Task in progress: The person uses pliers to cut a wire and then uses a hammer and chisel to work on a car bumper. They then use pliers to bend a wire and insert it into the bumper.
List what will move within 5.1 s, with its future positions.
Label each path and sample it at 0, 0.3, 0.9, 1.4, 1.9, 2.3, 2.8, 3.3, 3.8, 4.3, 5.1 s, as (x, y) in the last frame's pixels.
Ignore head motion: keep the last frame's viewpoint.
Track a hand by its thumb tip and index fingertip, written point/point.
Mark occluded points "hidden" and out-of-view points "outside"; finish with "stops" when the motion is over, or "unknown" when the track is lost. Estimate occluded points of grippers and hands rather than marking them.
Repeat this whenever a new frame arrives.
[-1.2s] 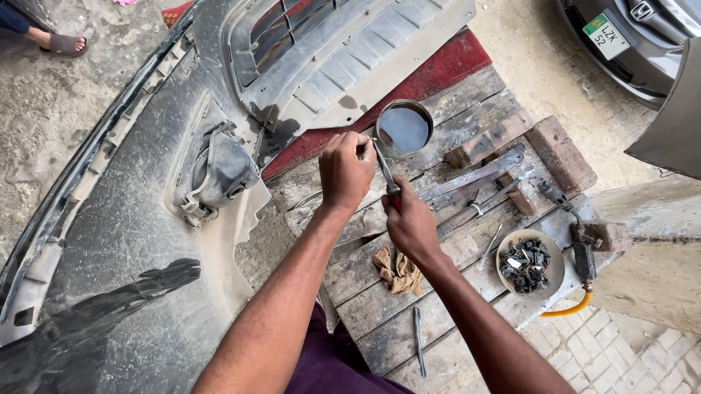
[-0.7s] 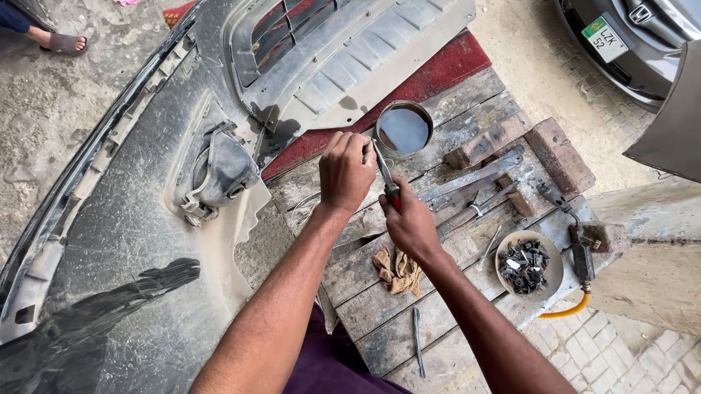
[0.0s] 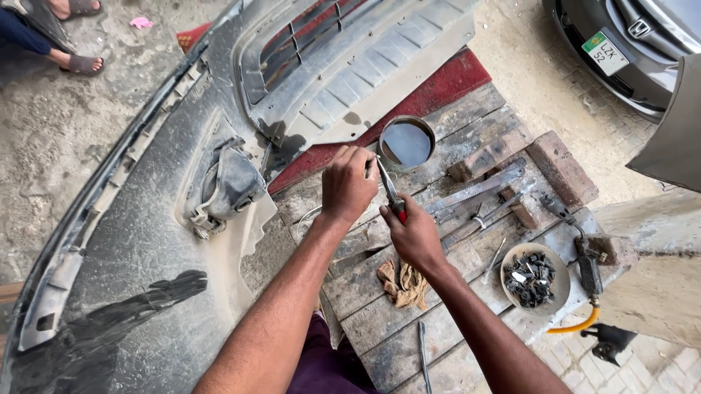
red-handled long-nose pliers: (393, 198) (396, 197) (467, 203) (554, 209) (550, 207) (549, 203) stops
left hand: (372, 161)/(372, 161) (375, 163)/(374, 160) (383, 191)/(377, 185) (386, 211)/(374, 209) (384, 196)/(378, 203) (373, 164)/(368, 170) (222, 39)/(238, 37) (197, 70)/(194, 42) (195, 71)/(193, 59) (191, 56)/(164, 82) (203, 79)/(193, 61)
right hand: (381, 210)/(386, 201) (383, 208)/(390, 196) (450, 216)/(469, 208) (551, 220)/(556, 218) (556, 219)/(554, 221) (559, 220)/(559, 229) (553, 211)/(550, 228) (554, 212)/(554, 228) (551, 213)/(552, 225) stops

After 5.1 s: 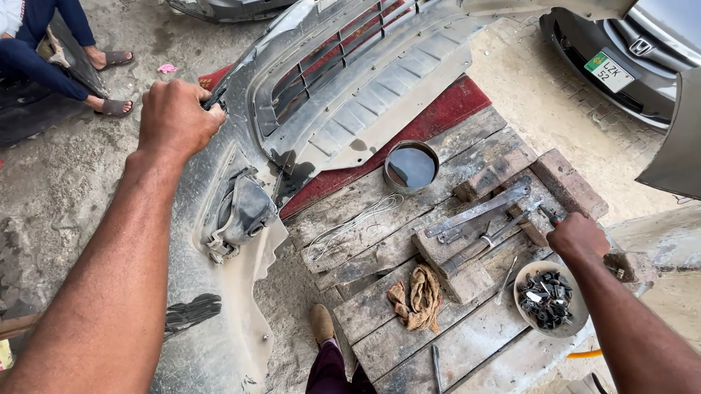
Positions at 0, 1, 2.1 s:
right hand: (555, 230)/(561, 239) (564, 235)/(567, 238) (569, 237)/(571, 239)

